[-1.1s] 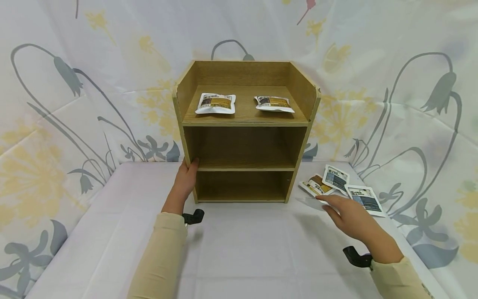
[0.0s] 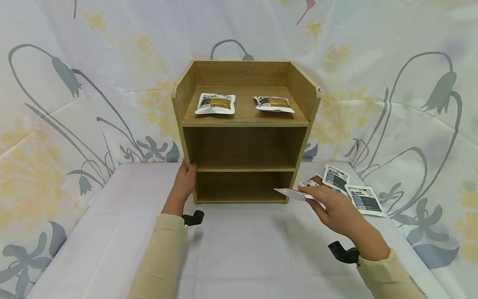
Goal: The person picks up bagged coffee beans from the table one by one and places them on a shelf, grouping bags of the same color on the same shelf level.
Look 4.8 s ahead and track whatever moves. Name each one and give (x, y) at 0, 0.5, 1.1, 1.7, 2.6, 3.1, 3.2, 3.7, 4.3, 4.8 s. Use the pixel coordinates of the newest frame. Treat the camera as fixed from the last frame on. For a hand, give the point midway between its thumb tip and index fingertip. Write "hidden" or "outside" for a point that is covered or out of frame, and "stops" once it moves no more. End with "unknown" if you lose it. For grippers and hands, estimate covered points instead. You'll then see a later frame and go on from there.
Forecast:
white and yellow coffee bag: (294, 194) (284, 191) (268, 182) (256, 172) (234, 167) (227, 165) (225, 164) (221, 162) (219, 158) (219, 152)
right hand: (305, 196) (295, 192) (281, 183) (268, 173) (242, 167) (233, 166) (231, 166) (226, 167) (219, 165) (217, 158)

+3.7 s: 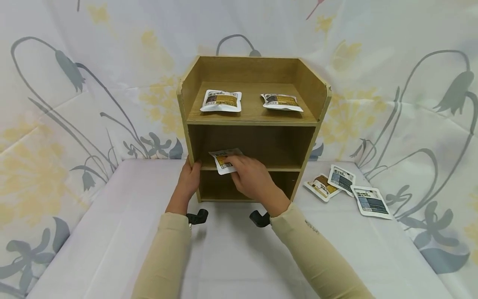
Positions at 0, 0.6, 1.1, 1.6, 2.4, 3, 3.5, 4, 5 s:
white and yellow coffee bag: (226, 160) (223, 157) (223, 151) stops
right hand: (231, 166) (224, 164) (222, 157) (222, 155) (225, 155) (240, 164) (256, 169) (272, 173) (302, 182)

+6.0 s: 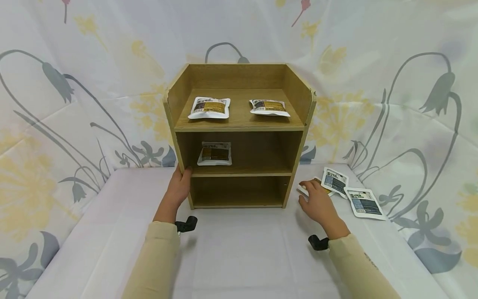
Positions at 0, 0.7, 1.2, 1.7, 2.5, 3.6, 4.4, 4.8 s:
white and yellow coffee bag: (305, 190) (304, 187) (304, 186) (303, 187) (305, 187) (309, 192) (307, 198) (296, 200)
right hand: (302, 189) (304, 187) (306, 188) (308, 188) (309, 187) (314, 183) (315, 181) (310, 176)

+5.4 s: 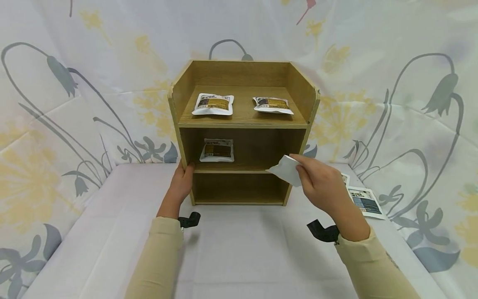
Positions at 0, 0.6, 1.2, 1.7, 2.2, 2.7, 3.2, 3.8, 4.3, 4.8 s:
white and yellow coffee bag: (287, 170) (272, 159) (265, 161) (262, 161) (262, 155) (262, 151) stops
right hand: (297, 162) (280, 153) (269, 159) (265, 163) (262, 162) (261, 158) (264, 158) (278, 167) (294, 175) (313, 182)

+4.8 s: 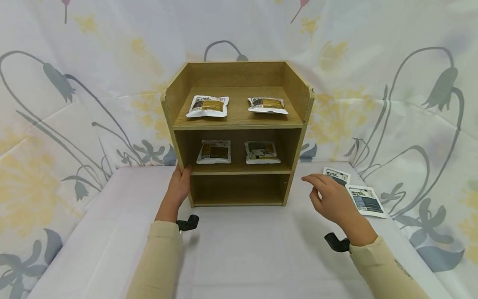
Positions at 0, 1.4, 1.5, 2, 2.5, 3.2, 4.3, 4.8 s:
white and blue coffee bag: (367, 201) (367, 201) (367, 201) (364, 199) (364, 198) (360, 197) (343, 201) (332, 201)
right hand: (310, 182) (348, 200) (351, 202) (360, 205) (361, 204) (364, 202) (351, 200) (342, 199)

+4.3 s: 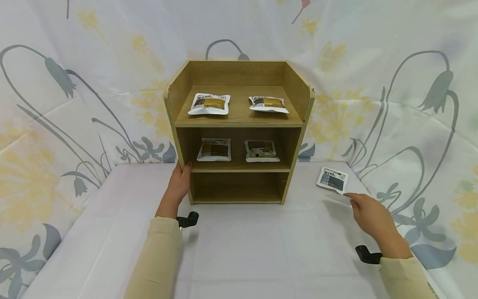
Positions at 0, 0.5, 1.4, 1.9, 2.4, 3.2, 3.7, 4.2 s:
white and blue coffee bag: (341, 199) (331, 199) (310, 203) (298, 203) (280, 204) (252, 201) (242, 199) (233, 195)
right hand: (348, 199) (340, 197) (319, 200) (306, 201) (288, 200) (261, 198) (250, 196) (240, 193)

